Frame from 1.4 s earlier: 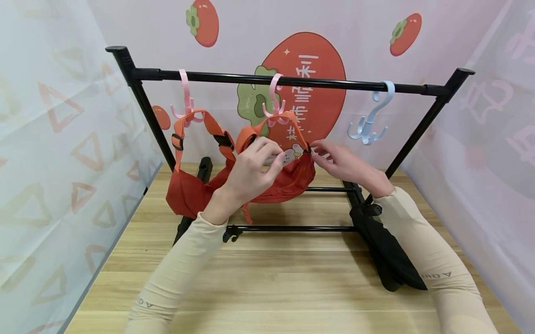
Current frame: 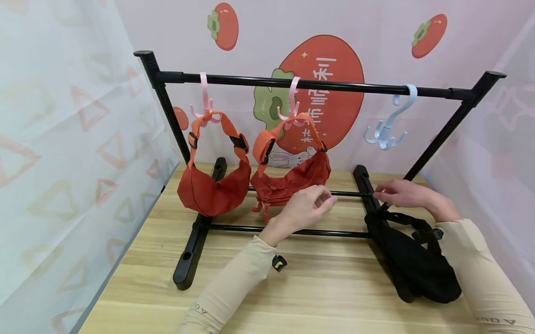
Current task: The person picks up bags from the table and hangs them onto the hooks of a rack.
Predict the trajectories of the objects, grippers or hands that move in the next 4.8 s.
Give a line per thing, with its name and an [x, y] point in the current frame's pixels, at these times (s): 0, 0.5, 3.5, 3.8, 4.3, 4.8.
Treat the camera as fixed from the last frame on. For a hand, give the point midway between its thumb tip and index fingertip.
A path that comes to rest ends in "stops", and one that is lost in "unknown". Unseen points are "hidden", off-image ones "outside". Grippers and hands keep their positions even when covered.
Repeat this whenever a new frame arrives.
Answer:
black crescent bag: [418, 263] [418, 263] [418, 267] [418, 273] [412, 285] [408, 284]
left hand: [331, 201] [339, 206] [374, 227] [372, 226] [380, 218] [379, 211]
right hand: [371, 197] [384, 208] unknown

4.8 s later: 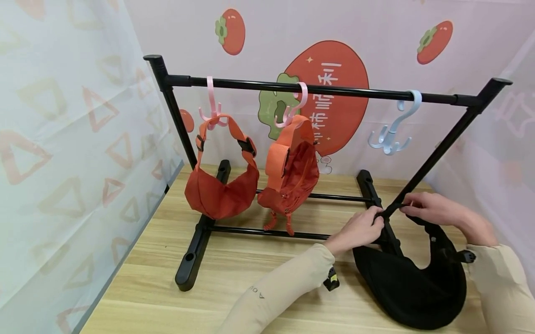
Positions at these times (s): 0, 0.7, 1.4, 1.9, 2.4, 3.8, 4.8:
black crescent bag: [411, 289] [413, 287] [392, 251] [394, 237] [396, 218] [396, 196] [393, 195]
left hand: [383, 215] [382, 223] [375, 201] [368, 180] [369, 151] [368, 117] [370, 125]
right hand: [402, 213] [400, 210] [411, 211] [413, 198] [419, 179] [413, 148] [410, 146]

